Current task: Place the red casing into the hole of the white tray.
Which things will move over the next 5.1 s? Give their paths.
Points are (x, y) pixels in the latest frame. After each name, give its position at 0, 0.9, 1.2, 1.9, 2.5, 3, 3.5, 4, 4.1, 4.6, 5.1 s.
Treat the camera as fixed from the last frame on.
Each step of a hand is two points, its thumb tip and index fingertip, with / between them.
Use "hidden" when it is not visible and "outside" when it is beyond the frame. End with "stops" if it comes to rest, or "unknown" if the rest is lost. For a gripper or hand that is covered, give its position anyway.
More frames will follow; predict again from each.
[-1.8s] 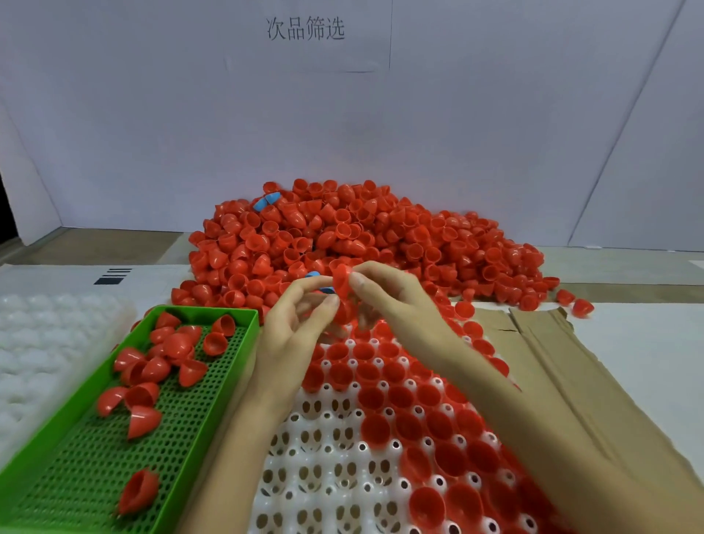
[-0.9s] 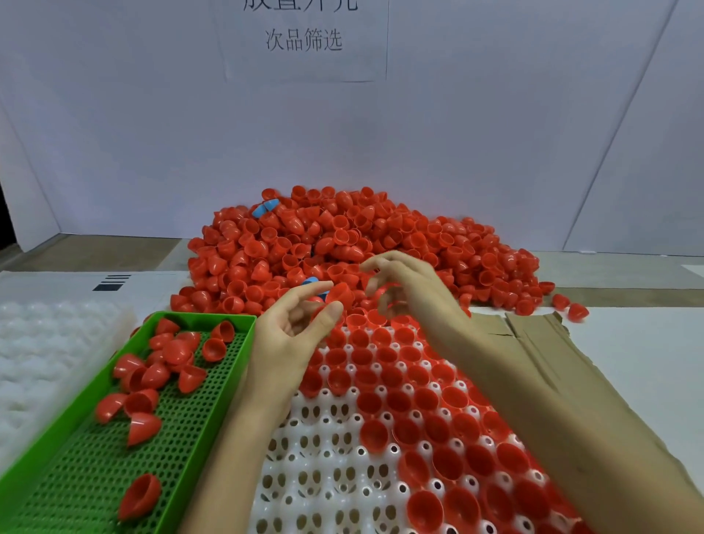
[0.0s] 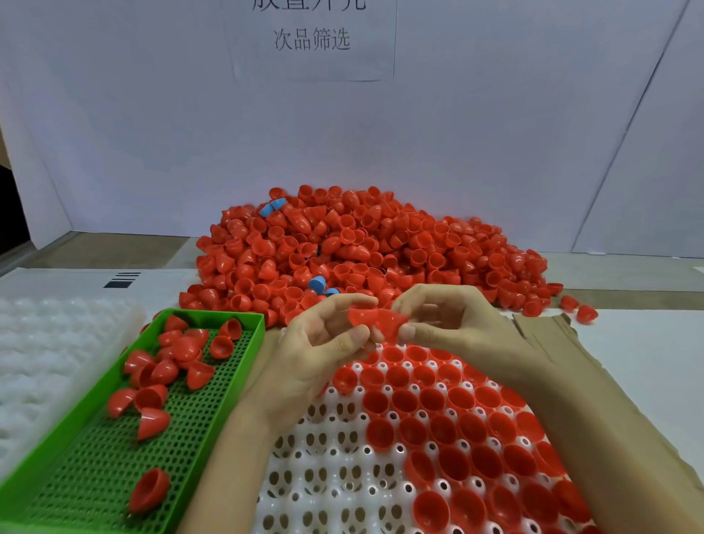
red hinged casing: (376, 322) (326, 329) (294, 351) (289, 365) stops
red hinged casing: hidden hidden hidden hidden hidden (434, 263) (426, 309) (381, 337) (387, 330) (375, 342) (384, 320)
left hand: (372, 327)/(381, 302) (252, 273)/(278, 267) (201, 297)/(240, 291) (228, 294)/(262, 292) (246, 288)/(282, 288) (249, 283)/(283, 280) (291, 286)/(308, 260) (388, 365)/(383, 319) (383, 353)/(383, 325) (359, 323)/(375, 317) (356, 315)/(360, 300)
right hand: (395, 327)/(395, 322) (329, 329)/(324, 328) (293, 352)/(297, 354) (284, 363)/(303, 369) (395, 300)/(383, 291) (437, 256)/(431, 263) (432, 305)/(413, 302) (380, 327)/(380, 324) (380, 329)/(381, 323) (386, 347)/(375, 329) (378, 352)/(386, 319)

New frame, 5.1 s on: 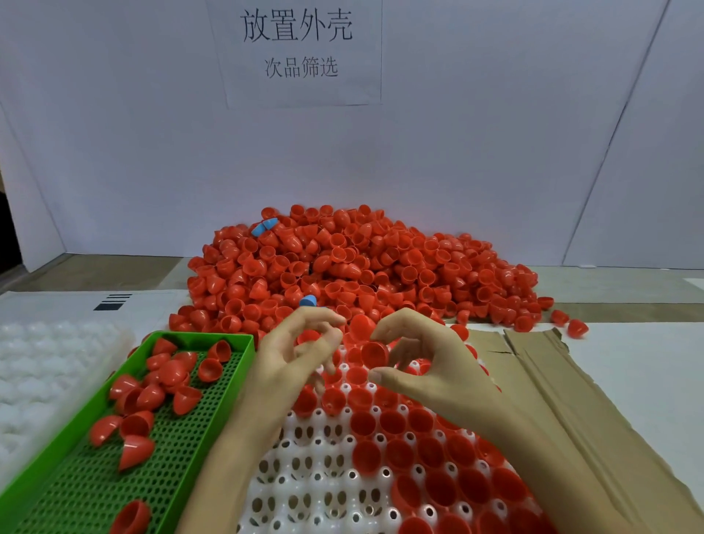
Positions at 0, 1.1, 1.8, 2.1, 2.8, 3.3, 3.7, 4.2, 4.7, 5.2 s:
red hinged casing: (367, 341) (269, 448) stops
red hinged casing: hidden hidden hidden hidden hidden (358, 287) (377, 338) (373, 348) (263, 340) (177, 370)
left hand: (341, 337)/(345, 321) (287, 442)/(283, 424) (283, 444)/(283, 430) (288, 444)/(287, 433) (304, 308)/(293, 303) (359, 268)/(355, 280) (387, 338)/(383, 331) (382, 362)/(368, 343) (272, 344)/(268, 333) (199, 363)/(198, 361)
right hand: (364, 373)/(371, 340) (405, 327)/(398, 324) (408, 328)/(400, 331) (414, 326)/(404, 327) (419, 321)/(410, 322) (406, 317)/(404, 314) (386, 344)/(381, 321) (389, 349)/(382, 328) (402, 329)/(390, 307) (409, 326)/(398, 310)

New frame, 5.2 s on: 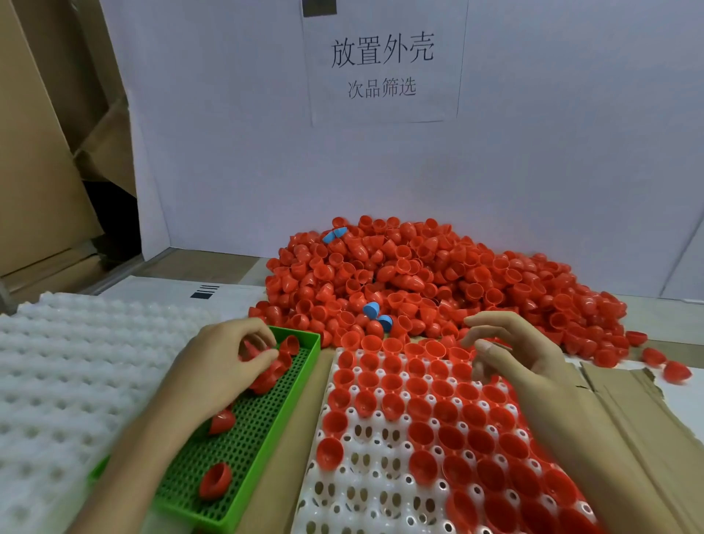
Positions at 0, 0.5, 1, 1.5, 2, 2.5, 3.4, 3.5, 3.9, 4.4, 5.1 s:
red hinged casing: (260, 357) (259, 364) (258, 372) (257, 380) stops
red hinged casing: hidden hidden (322, 287) (452, 315) (457, 339) (455, 356) (410, 371) (402, 384) (373, 430) (360, 444) (361, 442)
left hand: (277, 353)/(277, 351) (331, 306)/(331, 288) (322, 285)/(319, 290) (443, 327)/(443, 321) (454, 349)/(443, 317) (446, 367)/(448, 348) (406, 361)/(402, 334) (403, 368)/(397, 338) (334, 343)/(350, 345) (313, 343)/(333, 349) (328, 347)/(344, 357)
right hand: (476, 344)/(465, 327) (474, 351)/(464, 347) (476, 350)/(464, 353) (490, 329)/(470, 310) (473, 348)/(461, 319) (455, 374)/(460, 359) (417, 394)/(415, 369) (413, 401)/(398, 379) (368, 427)/(356, 419) (352, 440)/(356, 431) (393, 409)/(386, 414)

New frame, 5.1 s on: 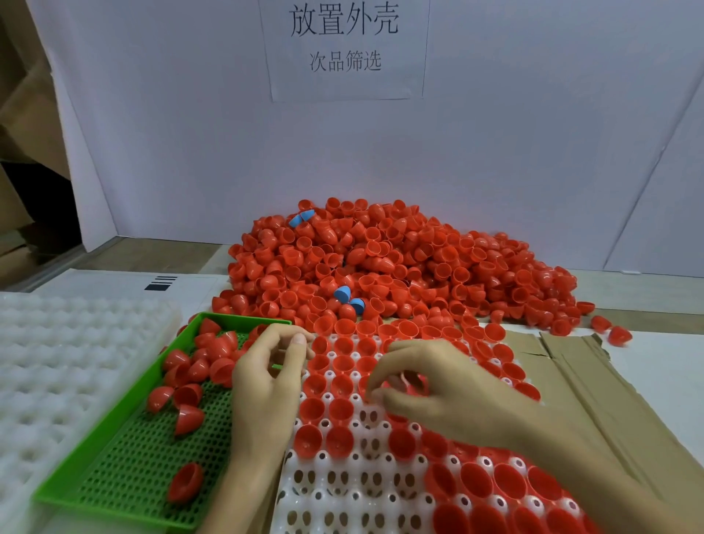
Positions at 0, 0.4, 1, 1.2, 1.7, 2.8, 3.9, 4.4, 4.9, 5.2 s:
blue hinged casing: (350, 299) (350, 299) (352, 290) (363, 275) (374, 359) (397, 356) (368, 428) stops
left hand: (301, 334)/(318, 342) (364, 309)/(367, 298) (339, 278)/(342, 277) (349, 273)/(357, 270) (376, 340)/(393, 334) (382, 337)/(395, 330) (326, 317)/(338, 314) (337, 314)/(352, 317) (380, 288)/(384, 270) (380, 285)/(378, 275)
right hand: (371, 391)/(364, 396) (540, 322)/(523, 324) (534, 330)/(517, 334) (538, 332)/(521, 335) (531, 333)/(514, 333) (404, 362)/(398, 349) (368, 421)/(385, 420) (377, 367)/(372, 373) (403, 289)/(404, 284) (400, 293)/(400, 293)

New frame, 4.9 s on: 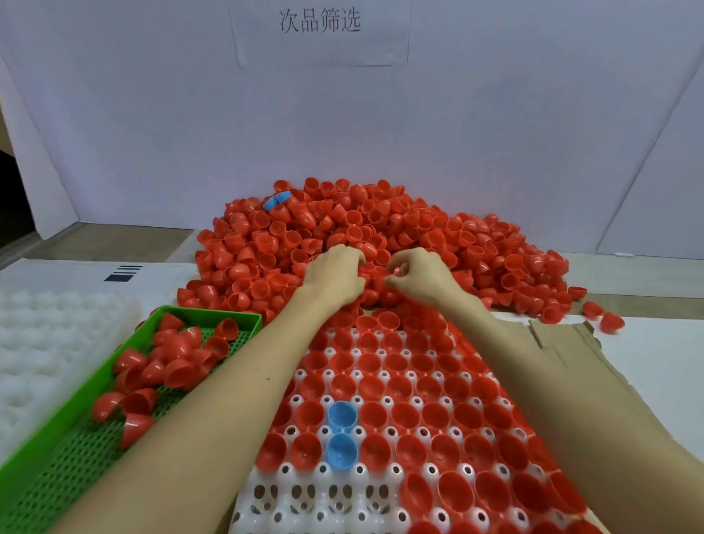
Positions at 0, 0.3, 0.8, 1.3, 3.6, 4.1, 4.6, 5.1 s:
red hinged casing: hidden hidden (424, 299) (418, 304) hidden hidden (371, 516) (371, 516)
red hinged casing: hidden hidden (375, 280) (379, 290) hidden hidden (356, 303) (362, 287)
left hand: (360, 275)/(365, 256) (361, 273)/(358, 261) (364, 265)/(375, 259) (385, 289)/(390, 272) unknown
right hand: (386, 276)/(387, 271) (382, 281)/(382, 281) (413, 297)/(411, 298) (408, 309)/(404, 307) unknown

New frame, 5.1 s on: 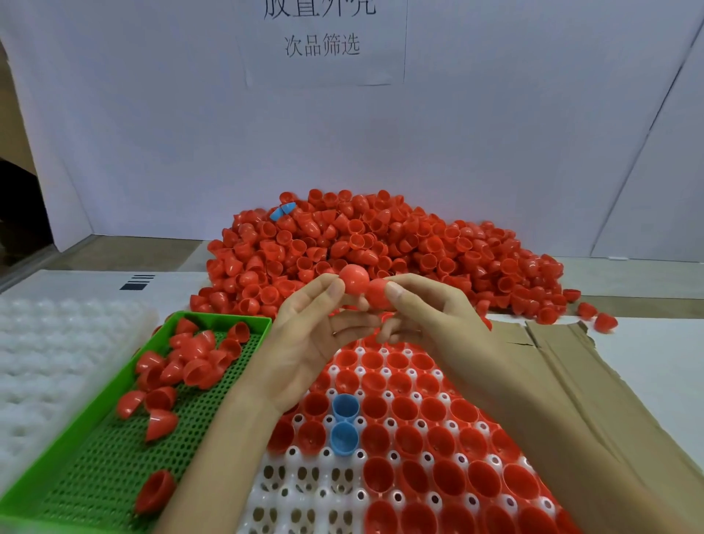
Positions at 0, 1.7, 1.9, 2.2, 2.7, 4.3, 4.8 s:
red hinged casing: (367, 286) (345, 498) (342, 496) (342, 496) (342, 496) (342, 496) hidden
red hinged casing: hidden hidden hidden hidden (375, 257) hidden (358, 389)
right hand: (387, 288)/(366, 292) outside (356, 354)/(349, 365) (380, 291)/(374, 282) (369, 263)/(375, 252) unknown

